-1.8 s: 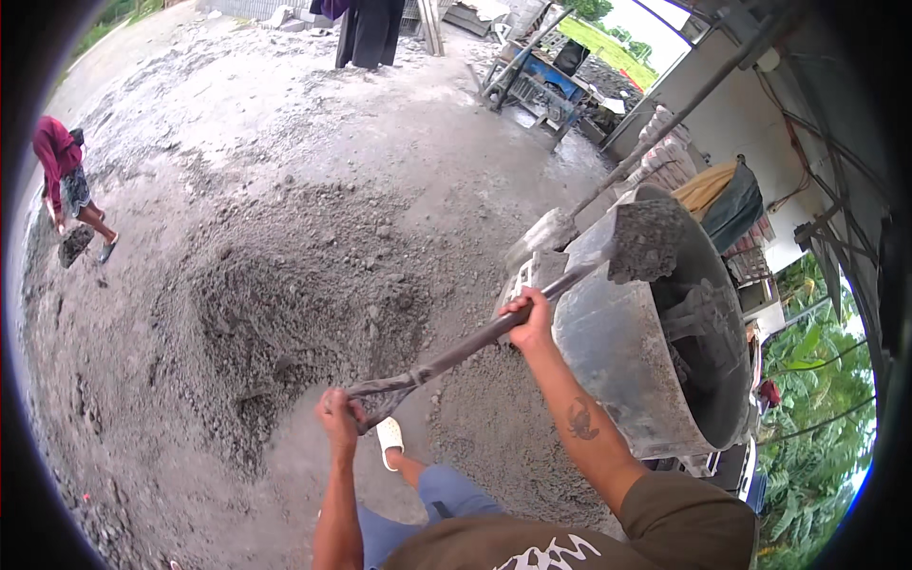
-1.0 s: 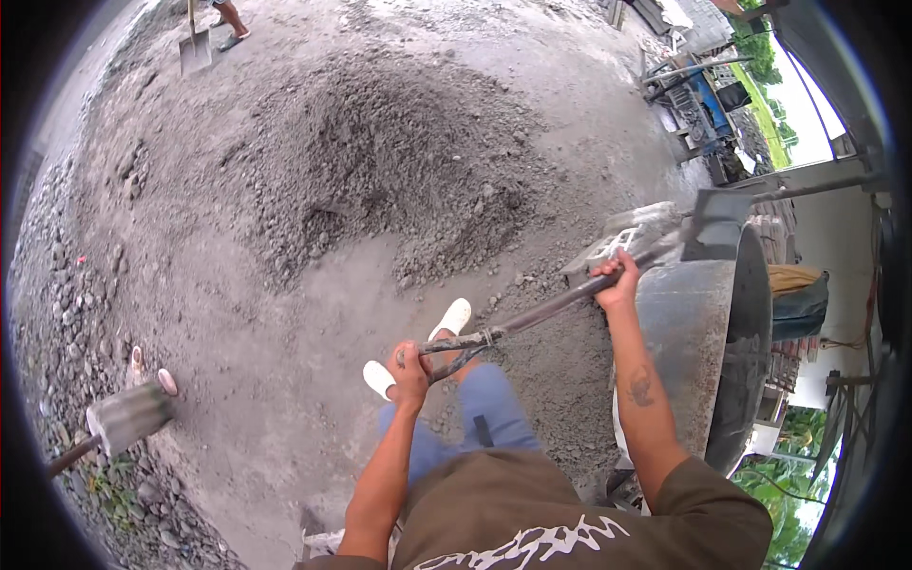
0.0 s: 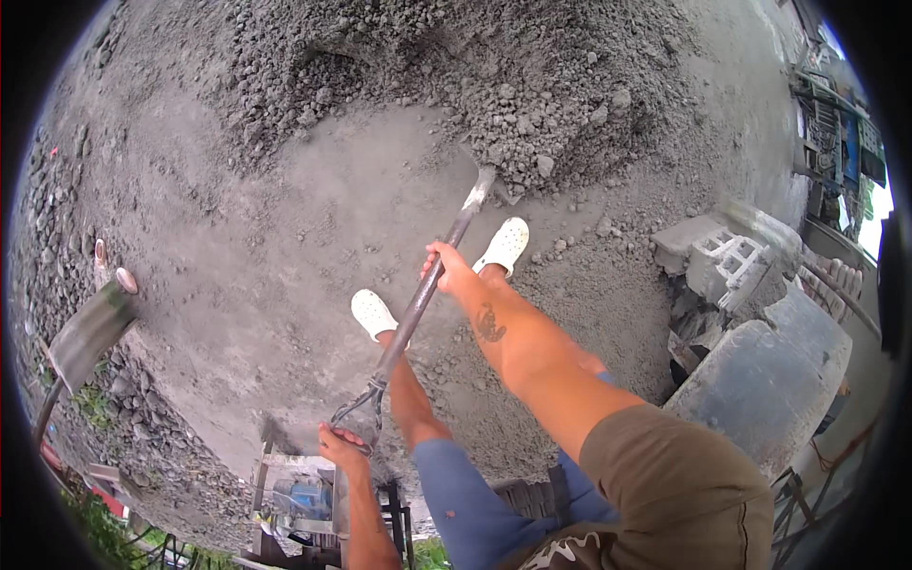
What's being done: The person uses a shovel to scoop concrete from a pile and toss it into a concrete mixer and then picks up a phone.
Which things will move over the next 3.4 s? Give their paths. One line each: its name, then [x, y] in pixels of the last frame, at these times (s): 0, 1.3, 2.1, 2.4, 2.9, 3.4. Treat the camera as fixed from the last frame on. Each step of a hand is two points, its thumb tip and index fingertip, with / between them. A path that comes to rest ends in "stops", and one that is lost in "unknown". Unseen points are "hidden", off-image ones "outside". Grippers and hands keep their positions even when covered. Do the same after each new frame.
metal shovel with D-handle: [432, 278] [767, 557] [389, 361] [511, 259] [576, 307] [852, 411]
left hand: [316, 424]/[336, 432] outside/[684, 561] [274, 512]/[294, 518] [401, 363]/[415, 379] [427, 437]/[443, 447] [836, 429]/[818, 426]
right hand: [425, 243]/[430, 250] [803, 528]/[793, 532] [371, 335]/[373, 340] [514, 209]/[522, 215] [572, 245]/[578, 253] [861, 376]/[855, 383]

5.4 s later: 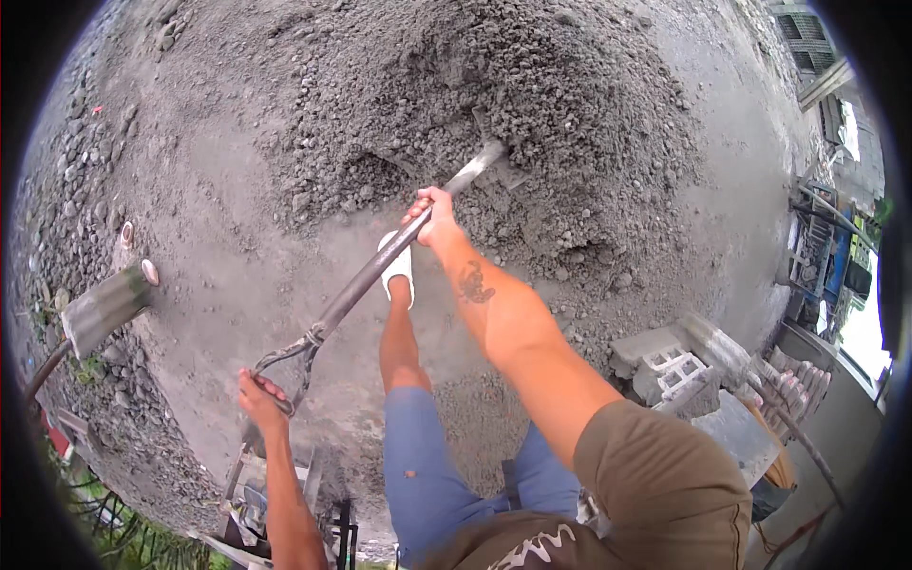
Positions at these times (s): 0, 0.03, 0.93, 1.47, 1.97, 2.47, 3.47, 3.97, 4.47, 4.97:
metal shovel with D-handle: [396, 247] [398, 251] [739, 513] outside [361, 398] [413, 271] [744, 462] outside [504, 380] [410, 299]
left hand: [234, 383]/[253, 394] [240, 388]/[259, 398] [664, 530]/[647, 529] outside [182, 508]/[203, 517] [222, 387]/[239, 405] [656, 452]/[629, 470] unknown
right hand: [415, 201]/[427, 214] [417, 204]/[429, 216] [762, 484]/[753, 491] [753, 565]/[742, 566] [380, 343]/[389, 363] [419, 239]/[425, 251] [764, 435]/[757, 444] outside [543, 328]/[542, 347] [399, 275]/[404, 285]

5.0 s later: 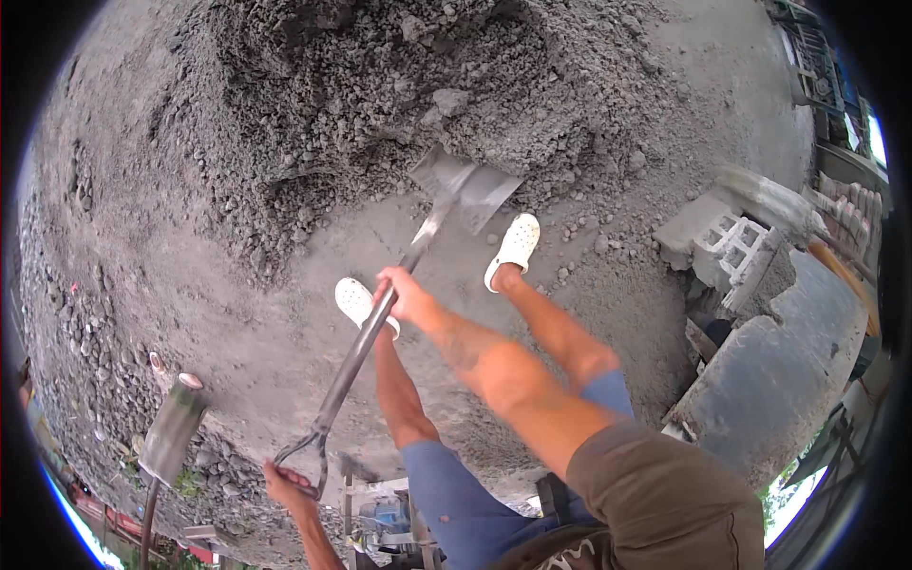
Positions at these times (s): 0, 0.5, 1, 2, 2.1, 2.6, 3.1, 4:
metal shovel with D-handle: [385, 306] [495, 300] [841, 413] [388, 398] [343, 408] [424, 298] [591, 369] outside
left hand: [261, 478]/[281, 488] [343, 477]/[364, 483] [691, 508]/[674, 509] [297, 533]/[316, 537] [276, 548]/[294, 552] [321, 431]/[337, 439] [355, 505]/[374, 509] unknown
right hand: [364, 286]/[373, 294] [485, 251]/[493, 262] [862, 363]/[854, 375] [377, 356]/[386, 364] [330, 377]/[336, 383] [432, 235]/[433, 241] [615, 289]/[618, 301] [785, 545]/[776, 547]

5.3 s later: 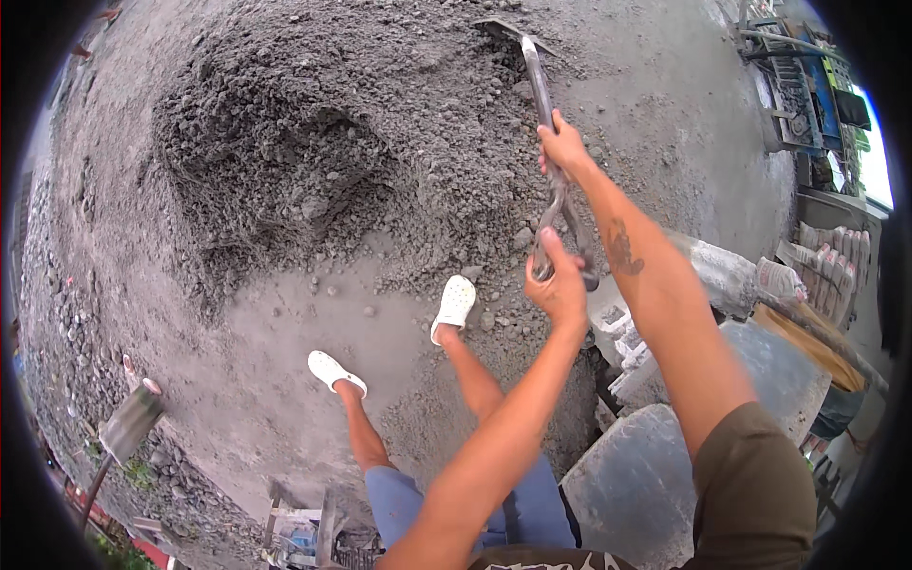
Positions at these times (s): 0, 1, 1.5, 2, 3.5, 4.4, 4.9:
metal shovel with D-handle: [549, 142] [580, 227] [526, 358] [590, 209] [444, 415] [435, 446] [328, 511]
left hand: [544, 237]/[561, 255] [492, 383]/[513, 403] [383, 507]/[406, 528] [523, 359]/[549, 380] [348, 494]/[355, 507] [354, 500]/[359, 509] [245, 558]/[255, 564]
right hand: [538, 132]/[555, 114] [558, 208]/[562, 214] [503, 357]/[517, 359] [568, 196]/[572, 203] [442, 386]/[451, 386] [450, 398]/[450, 401] [329, 480]/[332, 485]

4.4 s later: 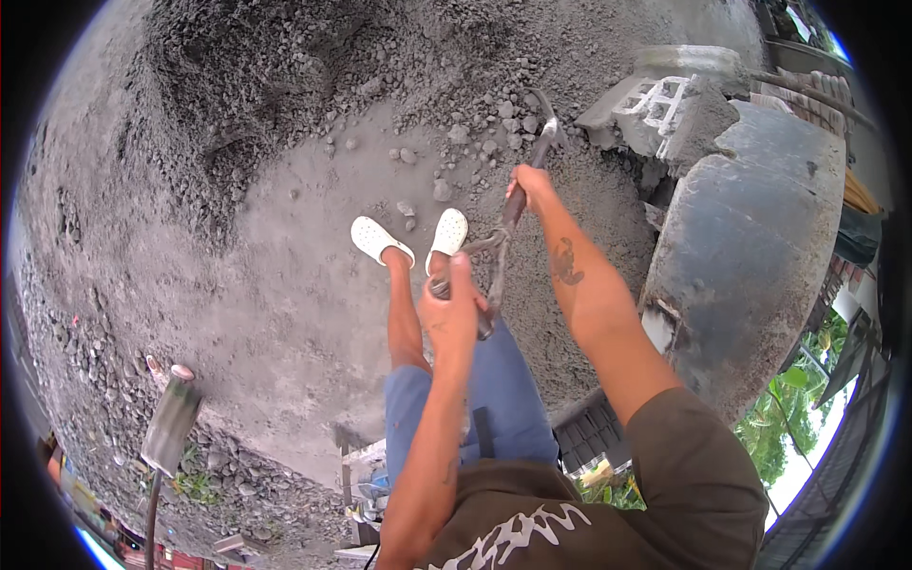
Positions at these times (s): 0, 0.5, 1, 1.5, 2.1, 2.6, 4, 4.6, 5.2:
metal shovel with D-handle: [519, 197] [409, 347] [414, 287] [299, 376] [293, 379] [239, 377] [333, 410] [473, 371] [334, 274]
left hand: [446, 265]/[454, 292] [306, 474]/[322, 482] [342, 385]/[353, 401] [239, 479]/[253, 489] [260, 492]/[278, 499] [277, 508]/[298, 505] [308, 353]/[311, 356] [484, 369]/[482, 373] [336, 255]/[335, 256]
right hand: [510, 173]/[511, 179] [398, 311]/[404, 319] [421, 250]/[419, 253] [312, 343]/[317, 349] [298, 360]/[308, 347] [243, 347]/[252, 324] [442, 479]/[426, 458] [565, 459]/[559, 469] [430, 350]/[427, 361]

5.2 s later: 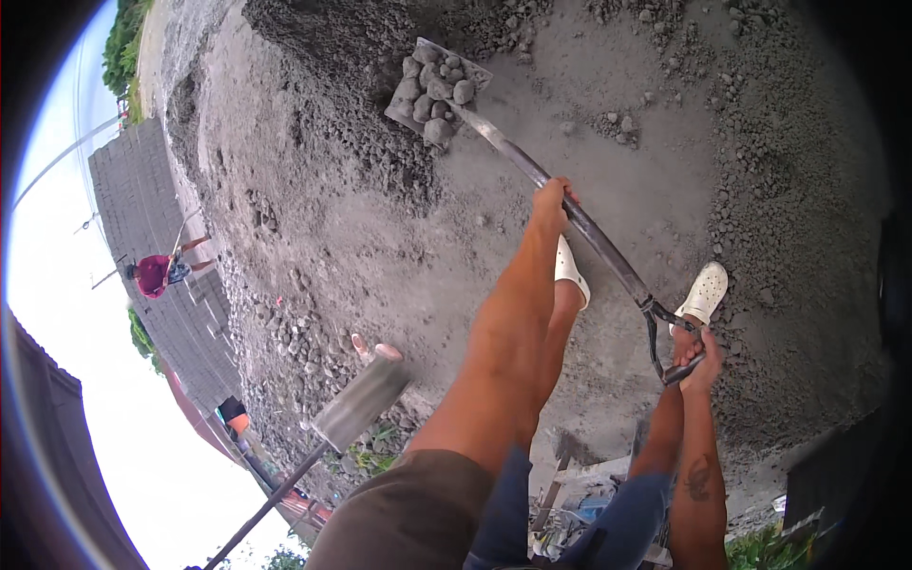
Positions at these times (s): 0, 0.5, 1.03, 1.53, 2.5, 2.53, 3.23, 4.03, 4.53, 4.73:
metal shovel with D-handle: [563, 202] [334, 229] [463, 422] [406, 532] outside outside [658, 538] outside outside outside
left hand: [565, 179]/[564, 181] [361, 218]/[372, 220] [542, 443]/[560, 441] [407, 499]/[410, 501] [418, 479]/[435, 472] [414, 477]/[429, 469] [399, 528]/[408, 517] outside outside outside
right hand: [711, 327]/[704, 348] [734, 396]/[718, 442] unknown

